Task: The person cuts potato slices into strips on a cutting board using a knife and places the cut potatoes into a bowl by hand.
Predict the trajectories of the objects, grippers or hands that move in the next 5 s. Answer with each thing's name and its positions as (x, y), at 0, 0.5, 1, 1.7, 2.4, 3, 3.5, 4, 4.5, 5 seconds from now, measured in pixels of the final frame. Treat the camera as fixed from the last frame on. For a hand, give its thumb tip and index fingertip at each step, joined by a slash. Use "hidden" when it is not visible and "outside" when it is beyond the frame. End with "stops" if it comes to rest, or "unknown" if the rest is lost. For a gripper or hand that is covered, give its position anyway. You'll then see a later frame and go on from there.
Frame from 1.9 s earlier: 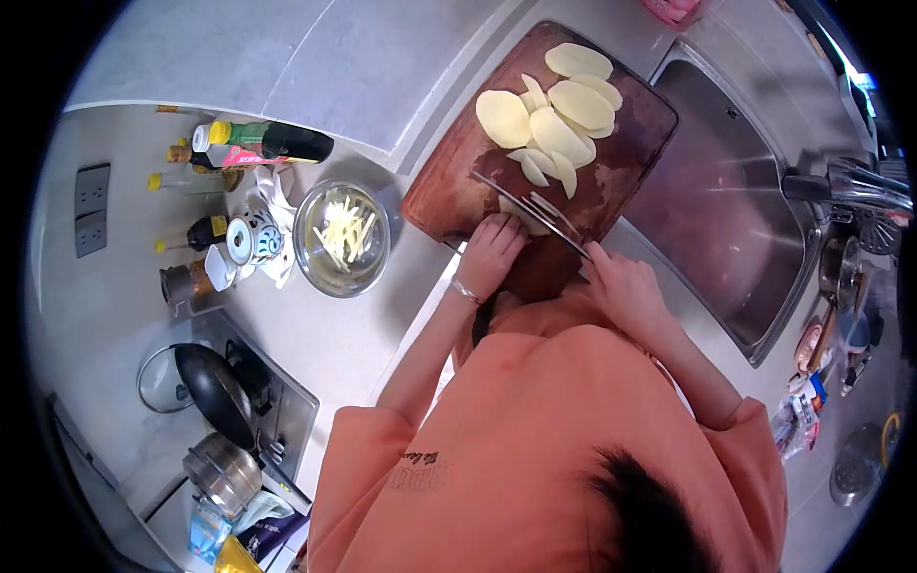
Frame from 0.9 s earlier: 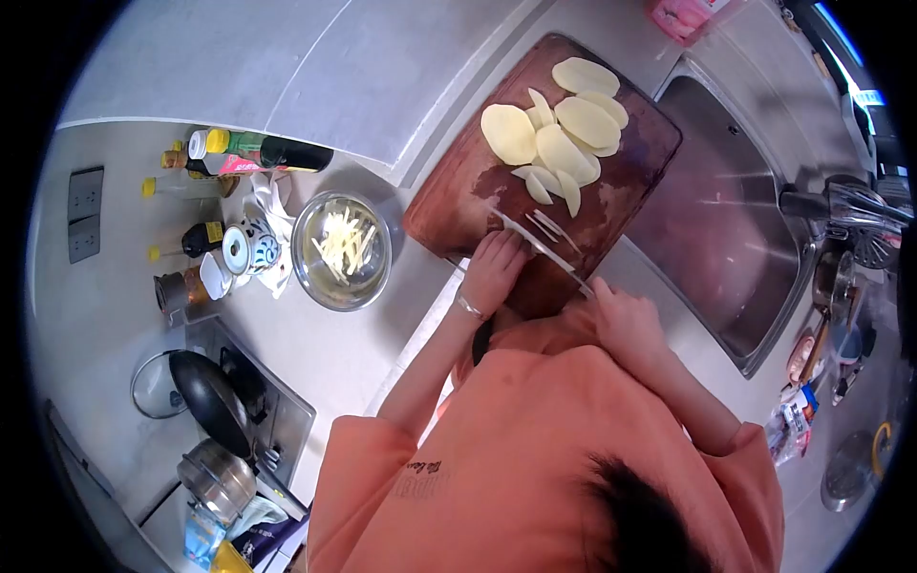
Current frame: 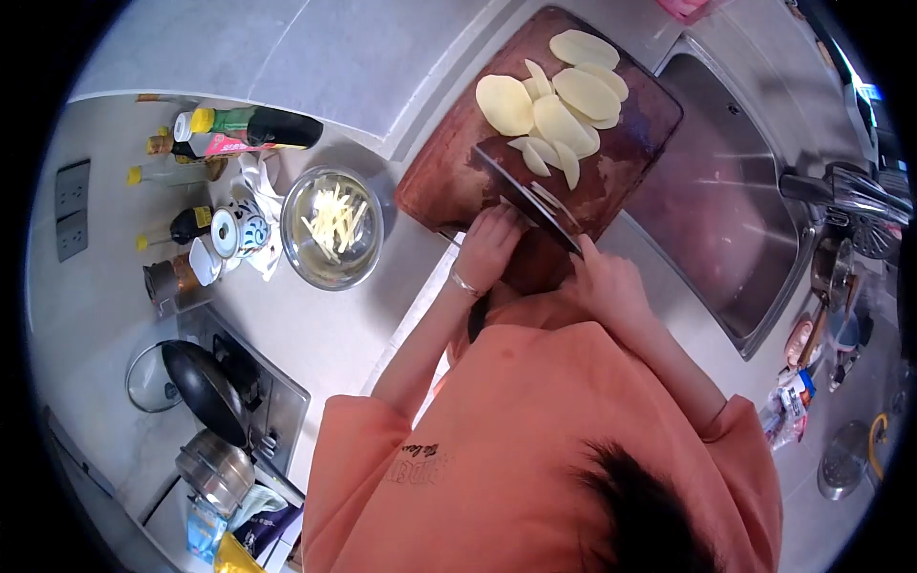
cleaver knife: (533, 206) (537, 204) (528, 219) (578, 172) (537, 224) (538, 204) (532, 220) (534, 215) stops
small potato slice piece: (534, 160) (534, 160) (534, 160) (535, 159) (474, 232) (518, 207) (515, 213) stops
right hand: (579, 270)/(582, 252) (576, 264)/(581, 251) (575, 272)/(580, 259) (613, 242)/(623, 233) (585, 267)/(592, 256) (584, 260)/(592, 249) (588, 281)/(593, 265) (584, 274)/(586, 252) (580, 271)/(578, 248) (577, 270)/(575, 253)

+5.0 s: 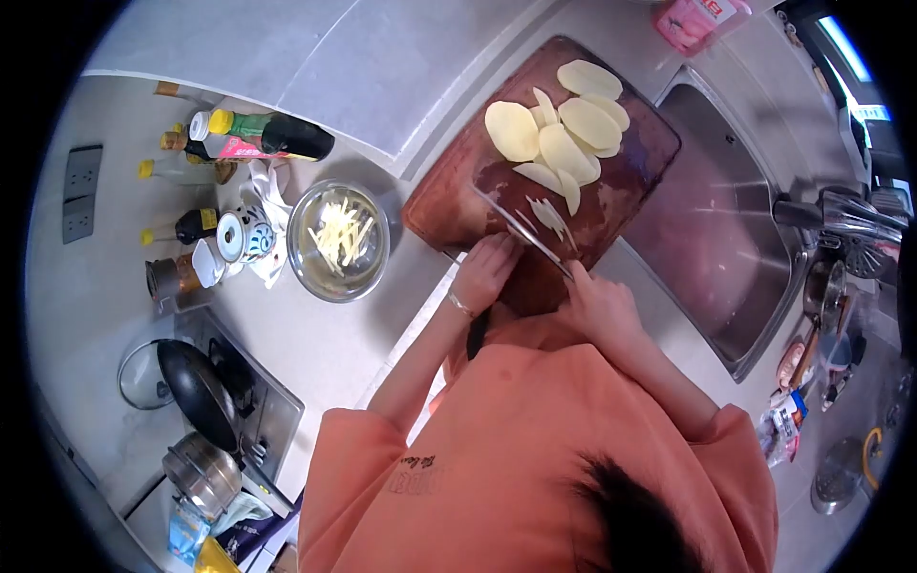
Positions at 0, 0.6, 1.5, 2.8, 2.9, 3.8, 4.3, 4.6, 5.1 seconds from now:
cleaver knife: (529, 238) (526, 239) (580, 178) (602, 180) (601, 181) (579, 176) (559, 178) (577, 177) (579, 180)
bunch of potato strips: (547, 216) (547, 216) (559, 227) (553, 216) (553, 216) (515, 217) (333, 229) hidden hidden
left hand: (507, 271)/(518, 247) (507, 268)/(519, 244) (541, 223)/(563, 208) (537, 210)/(544, 197) (541, 209)/(546, 197) (511, 221)/(509, 210) (332, 242)/(320, 228) (492, 227)/(508, 210) (525, 228)/(527, 221)
right hand: (575, 292)/(574, 277) (569, 287)/(577, 279) (616, 244)/(627, 236) (636, 249)/(642, 239) (636, 247)/(642, 240) (627, 236)/(635, 236) (609, 237)/(618, 235) (623, 238)/(632, 239) (630, 242)/(639, 244)

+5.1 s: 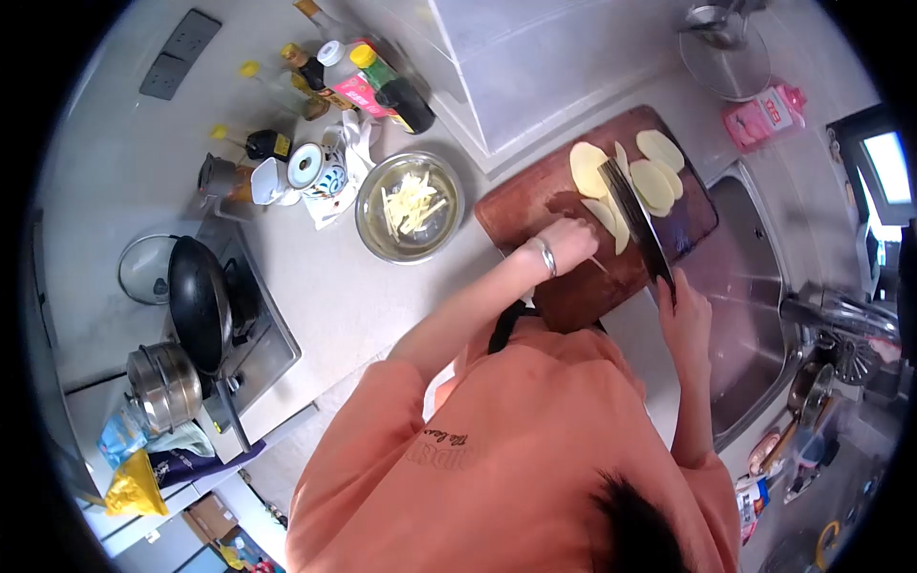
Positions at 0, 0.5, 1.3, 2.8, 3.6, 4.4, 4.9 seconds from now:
cleaver knife: (638, 221) (511, 233) (413, 238) (680, 314) (668, 285) (616, 266) (612, 267)
few potato strips: (593, 259) (390, 204) hidden hidden hidden hidden hidden
large potato slice: (609, 204) (609, 204) (609, 204) (639, 208) (594, 263) (583, 253) (590, 260)
left hand: (577, 252)/(579, 247) (389, 212)/(388, 204) (400, 207)/(399, 200) (617, 222)/(635, 199) (571, 258)/(585, 247) (576, 282)/(574, 276) (569, 264)/(572, 253)
right hand: (664, 280)/(670, 285) (576, 272)/(569, 243) (468, 225)/(466, 220) (700, 375)/(713, 357) (686, 337)/(695, 329) (646, 310)/(655, 308) (642, 306)/(647, 302)

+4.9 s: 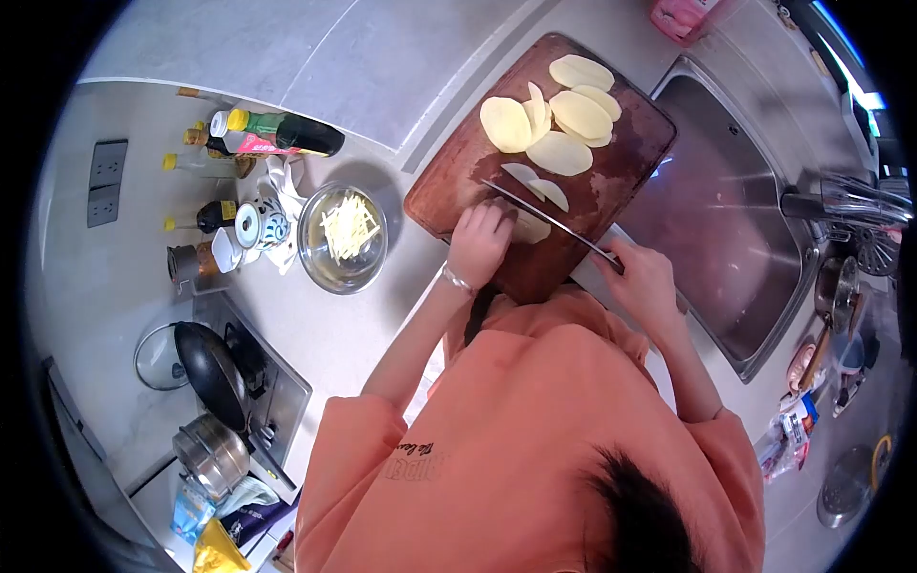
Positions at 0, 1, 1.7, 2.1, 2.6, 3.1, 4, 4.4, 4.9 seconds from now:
cleaver knife: (553, 223) (531, 235) (532, 238) (530, 226) (532, 205) (521, 223) (519, 231) (523, 221) (522, 216)
right hand: (600, 257)/(607, 249) (595, 291)/(586, 260) (594, 287)/(591, 266) (582, 277)/(581, 257) (571, 264)/(573, 246) (572, 276)/(574, 262) (569, 289)/(574, 270) (568, 277)/(570, 260) (559, 267)/(569, 257)

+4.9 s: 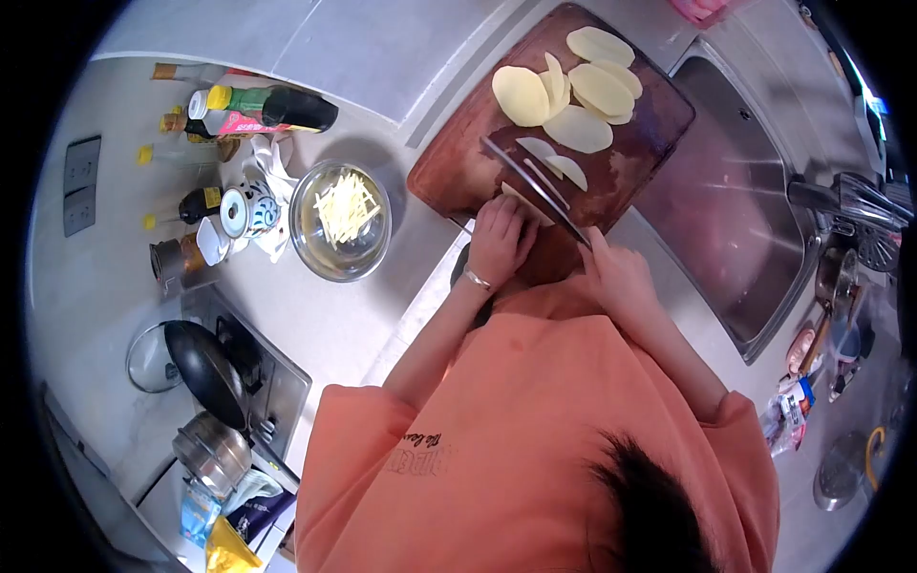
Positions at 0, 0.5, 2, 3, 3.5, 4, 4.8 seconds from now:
cleaver knife: (542, 196) (534, 196) (535, 175) (544, 194) (537, 199) (529, 211) (525, 193)
half potato slice: (570, 170) (570, 170) (570, 170) (529, 203) stops
left hand: (532, 225)/(524, 204) (528, 225)/(520, 208) (505, 230)/(516, 214) (504, 228)/(517, 212) (518, 232)/(528, 212) stops
right hand: (581, 251)/(590, 241) (577, 248)/(587, 241) (573, 234)/(582, 223) (589, 246)/(598, 239) (585, 250)/(591, 243) (592, 276)/(588, 252) (573, 250)/(575, 233)

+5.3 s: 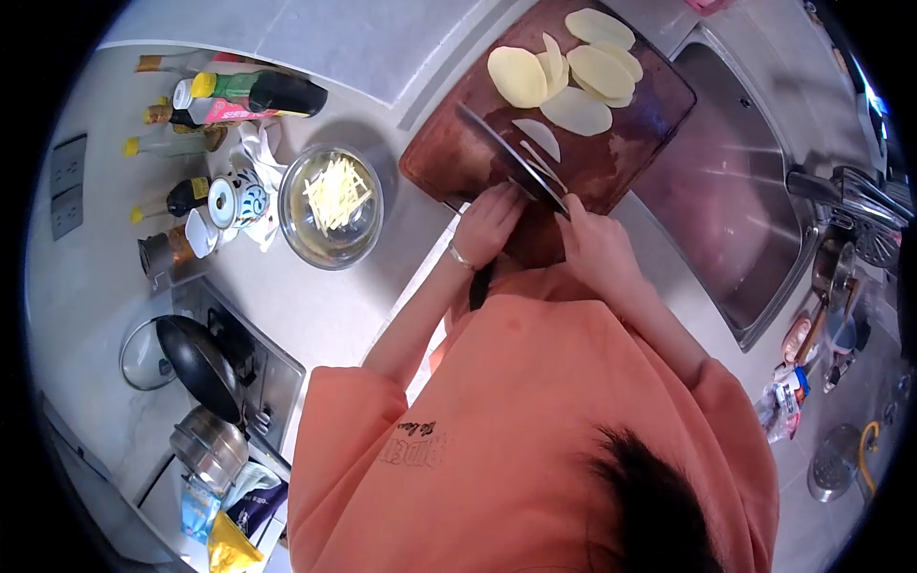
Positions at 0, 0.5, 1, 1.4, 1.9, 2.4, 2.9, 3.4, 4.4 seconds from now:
cleaver knife: (519, 166) (513, 176) (591, 104) (569, 133) (549, 161) (538, 185) (542, 173) (539, 168) (529, 171)
half potato slice: (540, 136) (540, 136) (550, 141) (508, 143) (532, 179) (530, 184) (530, 180) (528, 182) (524, 186)
left hand: (512, 219)/(522, 194) (510, 218)/(522, 192) (542, 147)/(548, 131) (490, 153)/(495, 145) (521, 205)/(524, 189) (530, 208)/(534, 191) (528, 206)/(533, 188) (527, 207)/(530, 190) (512, 217)/(524, 196)
right hand: (564, 222)/(570, 212) (562, 226)/(570, 217) (625, 181)/(635, 174) (609, 200)/(620, 194) (596, 217)/(604, 208) (595, 247)/(594, 232) (588, 236)/(593, 217) (583, 226)/(591, 215) (573, 225)/(583, 218)

